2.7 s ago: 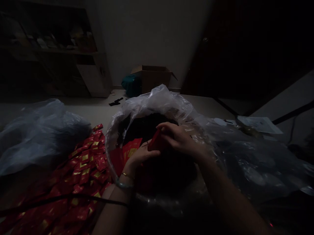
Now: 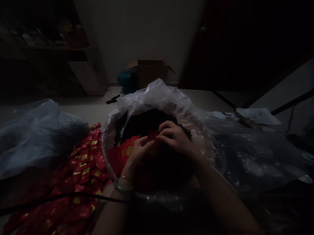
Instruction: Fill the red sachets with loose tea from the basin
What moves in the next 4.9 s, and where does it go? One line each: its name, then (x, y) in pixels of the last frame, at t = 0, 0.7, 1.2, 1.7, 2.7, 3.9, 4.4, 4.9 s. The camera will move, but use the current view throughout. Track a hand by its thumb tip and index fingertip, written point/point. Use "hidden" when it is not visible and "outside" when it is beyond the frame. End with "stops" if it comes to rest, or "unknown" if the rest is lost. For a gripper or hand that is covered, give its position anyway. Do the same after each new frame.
red sachet with gold label: (152, 146) (151, 146) (152, 143) (153, 149) (152, 147) (154, 155) stops
black handheld heat sealer: hidden (190, 148) (190, 148) (188, 144) (185, 140) (164, 137) stops
left hand: (155, 141)/(155, 138) (152, 138)/(152, 137) (160, 146)/(157, 143) (147, 132)/(161, 143) (158, 144)/(160, 140) (151, 135)/(162, 141) (151, 137)/(159, 141) (151, 137)/(158, 141)
right hand: (157, 137)/(159, 141) (153, 137)/(155, 139) (155, 134)/(154, 133) (157, 137)/(156, 137) (181, 141)/(179, 137) (162, 140)/(158, 136) stops

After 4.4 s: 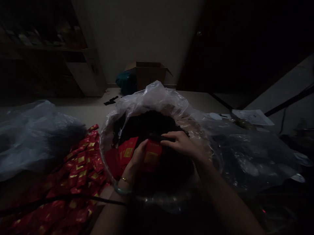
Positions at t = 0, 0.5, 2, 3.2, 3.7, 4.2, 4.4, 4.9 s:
red sachet with gold label: (127, 150) (127, 150) (127, 150) (132, 146) (146, 156) (150, 151) (151, 153) (150, 155)
black handheld heat sealer: (163, 138) (162, 138) (184, 144) hidden (187, 147) stops
left hand: (149, 138)/(157, 142) (149, 139)/(156, 143) (153, 138)/(154, 137) (133, 144)/(132, 143) (147, 141)/(144, 141) (150, 139)/(150, 143) (153, 141)/(152, 146) (153, 144)/(151, 147)
right hand: (161, 142)/(157, 138) (159, 141)/(156, 138) (172, 138)/(170, 135) (154, 138)/(150, 130) (151, 141)/(145, 133) (154, 142)/(153, 144) (157, 146)/(154, 146) (153, 153)/(152, 153)

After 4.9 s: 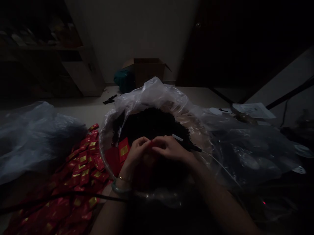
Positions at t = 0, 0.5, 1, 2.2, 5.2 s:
red sachet with gold label: (149, 153) (155, 150) (158, 148) (156, 147) (143, 146)
left hand: (152, 142)/(150, 145) (153, 142)/(152, 146) (159, 145)/(159, 143) (163, 149)/(163, 150) (143, 135)/(148, 137)
right hand: (152, 150)/(151, 150) (151, 155)/(160, 159) (155, 155)/(161, 161) (158, 146)/(158, 155) (170, 141)/(164, 134)

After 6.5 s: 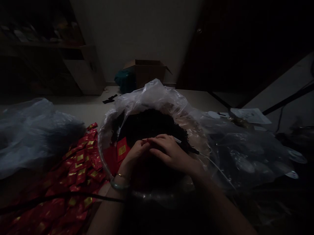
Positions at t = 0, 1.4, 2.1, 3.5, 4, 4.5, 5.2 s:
red sachet with gold label: (146, 146) (153, 144) (155, 146) (151, 149) (150, 150) (155, 146) (155, 143)
left hand: (153, 143)/(153, 144) (152, 137)/(160, 145) (153, 138)/(158, 153) (149, 140)/(151, 141) (148, 138)/(149, 141) (155, 141)/(156, 144) (152, 139)/(153, 140)
right hand: (152, 150)/(147, 141) (157, 141)/(155, 138) (158, 147)/(160, 147) (153, 147)/(154, 146) (154, 146)/(154, 148) (159, 140)/(156, 140) (155, 142)/(156, 142)

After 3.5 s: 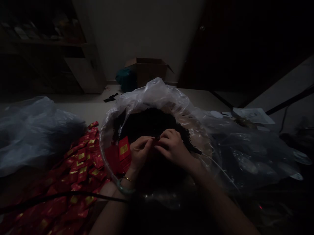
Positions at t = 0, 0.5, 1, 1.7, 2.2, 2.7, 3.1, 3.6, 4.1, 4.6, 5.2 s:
red sachet with gold label: (153, 148) (152, 149) (158, 145) (157, 142) (157, 141) (156, 145) (155, 149) (157, 156) (157, 162) (155, 160) (153, 157)
left hand: (151, 139)/(154, 140) (150, 137)/(151, 140) (157, 141)/(158, 143) (154, 138)/(155, 139) (153, 136)/(152, 140) (157, 140)/(156, 136) (157, 141)/(153, 141) (154, 140)/(153, 140) (156, 142)/(155, 142) (152, 135)/(166, 152) (162, 146)/(165, 150)
right hand: (155, 146)/(156, 146) (156, 146)/(156, 147) (162, 139)/(159, 140) (158, 142)/(158, 142) (161, 137)/(165, 126) (159, 137)/(160, 140) (156, 140)/(155, 138) (158, 141)/(157, 140) (157, 143)/(156, 143) (157, 142)/(156, 143) (157, 140)/(156, 143)

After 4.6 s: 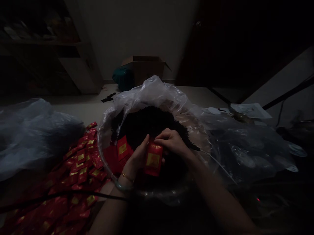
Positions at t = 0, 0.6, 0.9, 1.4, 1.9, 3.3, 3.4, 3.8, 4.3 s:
red sachet with gold label: (154, 159) (152, 156) (151, 152) (150, 150) (155, 150) (154, 155) stops
black handheld heat sealer: (191, 146) (191, 146) (182, 141) (183, 135) (165, 141) (164, 138) stops
left hand: (150, 134)/(164, 150) (159, 144)/(163, 149) (156, 141)/(161, 139) (158, 146)/(160, 139) (164, 150)/(166, 146) (150, 136)/(163, 147) stops
right hand: (155, 141)/(154, 141) (155, 139)/(154, 141) (175, 142)/(174, 133) (177, 136)/(177, 135) (164, 147)/(162, 139) (163, 141)/(160, 139) stops

